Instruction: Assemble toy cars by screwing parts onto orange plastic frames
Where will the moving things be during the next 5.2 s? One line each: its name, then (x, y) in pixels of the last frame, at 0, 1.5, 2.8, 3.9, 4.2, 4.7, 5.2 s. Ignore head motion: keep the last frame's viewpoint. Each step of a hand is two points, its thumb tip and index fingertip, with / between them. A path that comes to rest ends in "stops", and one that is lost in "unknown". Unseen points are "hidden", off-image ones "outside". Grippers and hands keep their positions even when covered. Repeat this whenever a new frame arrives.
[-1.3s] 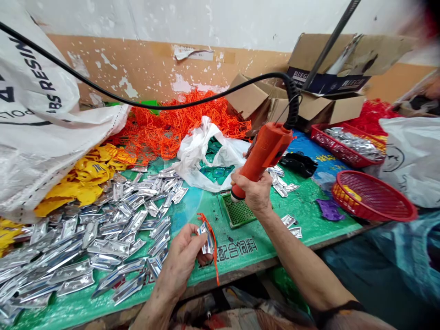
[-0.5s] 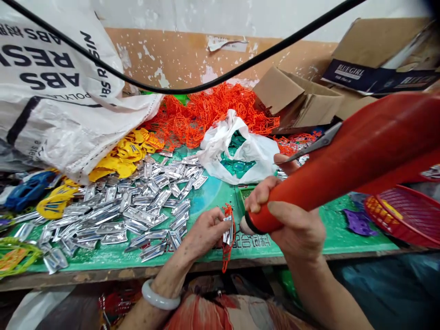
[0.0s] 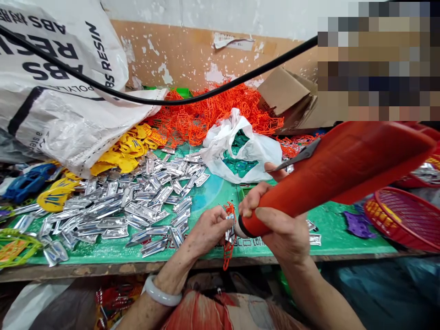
orange electric screwdriver: (330, 174) (341, 189) (365, 108) stops
orange plastic toy car frame: (229, 236) (228, 235) (234, 231) (233, 237) (235, 237) (228, 224) (224, 229)
silver toy car side panel: hidden hidden hidden (316, 198) (291, 217) (243, 225) (243, 224)
right hand: (253, 209)/(262, 183) (256, 214)/(266, 198) (235, 225)/(232, 207) (311, 194)/(314, 199) (292, 224)/(290, 211) (240, 246)/(242, 229) (240, 240)/(239, 228)

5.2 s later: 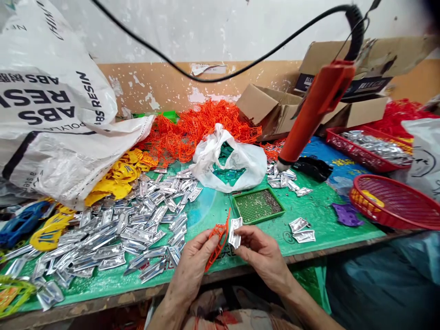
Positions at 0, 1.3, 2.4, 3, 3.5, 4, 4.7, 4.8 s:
orange plastic toy car frame: (218, 240) (216, 230) (233, 239) (242, 247) (242, 246) (238, 238) (235, 234) (235, 233)
silver toy car side panel: (235, 232) (223, 230) (238, 259) hidden hidden hidden (235, 243) (235, 242)
left hand: (220, 236)/(227, 228) (223, 236)/(226, 227) (236, 276)/(238, 249) (246, 286)/(240, 257) (239, 266)/(240, 254) (231, 253)/(238, 248) (220, 248)/(229, 250) (221, 249)/(229, 252)
right hand: (234, 249)/(233, 236) (227, 226)/(230, 235) (243, 264)/(241, 256) (250, 277)/(249, 265) (248, 274)/(247, 263) (242, 254)/(233, 252) (249, 253)/(244, 245) (250, 253)/(244, 245)

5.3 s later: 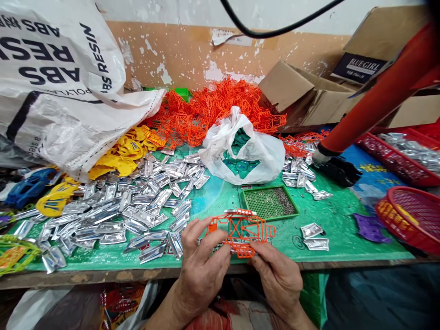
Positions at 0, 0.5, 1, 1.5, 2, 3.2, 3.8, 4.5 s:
orange electric screwdriver: (378, 96) (378, 96) (378, 96) (378, 96) (378, 96) (378, 96) (378, 96) (358, 109)
orange plastic toy car frame: (241, 232) (238, 232) (240, 233) (238, 233) (237, 233) (237, 239) (232, 237) (223, 248)
silver toy car side panel: (240, 241) (236, 242) (236, 246) (236, 247) hidden hidden (237, 247) (227, 235)
left hand: (222, 246)/(234, 252) (219, 243)/(227, 245) (223, 248)/(232, 247) (223, 251)/(233, 238) (225, 249)/(238, 250) (225, 256)/(230, 265) (234, 255)/(245, 266) (230, 242)/(236, 236)
right hand: (253, 256)/(248, 247) (250, 254)/(244, 246) (250, 255)/(243, 249) (251, 254)/(244, 249) (250, 255)/(243, 250) (243, 255)/(239, 257) (238, 251)/(236, 245) (333, 126)/(358, 100)

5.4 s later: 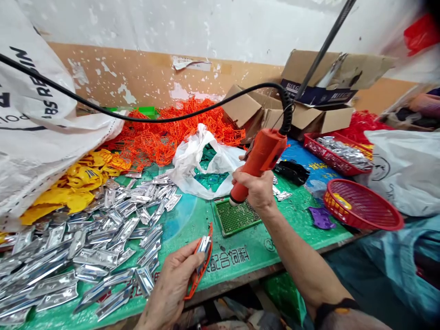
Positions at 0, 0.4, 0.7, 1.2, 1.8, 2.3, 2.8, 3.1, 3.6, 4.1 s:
orange electric screwdriver: (258, 165) (255, 165) (256, 166) (261, 167) (259, 168) (258, 168) (263, 167) (272, 166) hidden (273, 192)
orange plastic toy car frame: (201, 263) (202, 261) (203, 260) (204, 261) (204, 259) (205, 259) (206, 260) stops
left hand: (209, 251)/(211, 239) (208, 249)/(212, 239) (209, 249)/(213, 239) (210, 249)/(212, 239) (210, 249)/(212, 237) (210, 249)/(213, 238) (213, 251)/(214, 239) (217, 252)/(221, 239) (218, 254)/(225, 238) (219, 253)/(225, 237)
right hand: (233, 173)/(239, 163) (232, 174)/(238, 169) (234, 175)/(238, 171) (237, 174)/(241, 172) (234, 177)/(240, 173) (233, 178)/(239, 174) (237, 176)/(242, 173) (250, 180)/(257, 167) (241, 215)/(250, 178) (235, 218)/(236, 202)

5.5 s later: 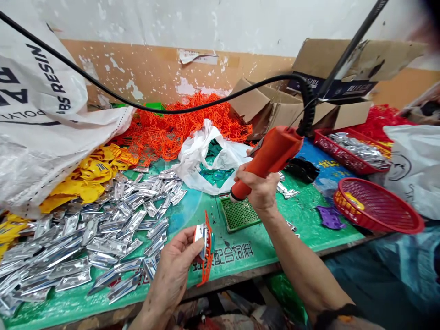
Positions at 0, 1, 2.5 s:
orange electric screwdriver: (267, 162) (263, 163) (277, 166)
silver toy car side panel: (201, 240) (208, 241) (210, 239)
left hand: (207, 237)/(204, 231) (214, 230)/(205, 237) (216, 228)/(210, 232)
right hand: (237, 172)/(241, 173) (236, 172)/(240, 172) (248, 174)/(254, 174)

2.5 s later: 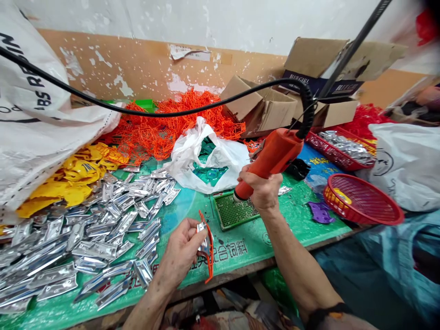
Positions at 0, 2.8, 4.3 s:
orange electric screwdriver: (269, 163) hidden (287, 148)
orange plastic toy car frame: (207, 247) (203, 253) (183, 286)
silver toy car side panel: (203, 238) (198, 243) (193, 265)
left hand: (210, 227)/(204, 232) (203, 230)/(201, 235) (174, 255)/(180, 245)
right hand: (240, 172)/(247, 172) (247, 233)/(250, 187) (249, 175)/(287, 148)

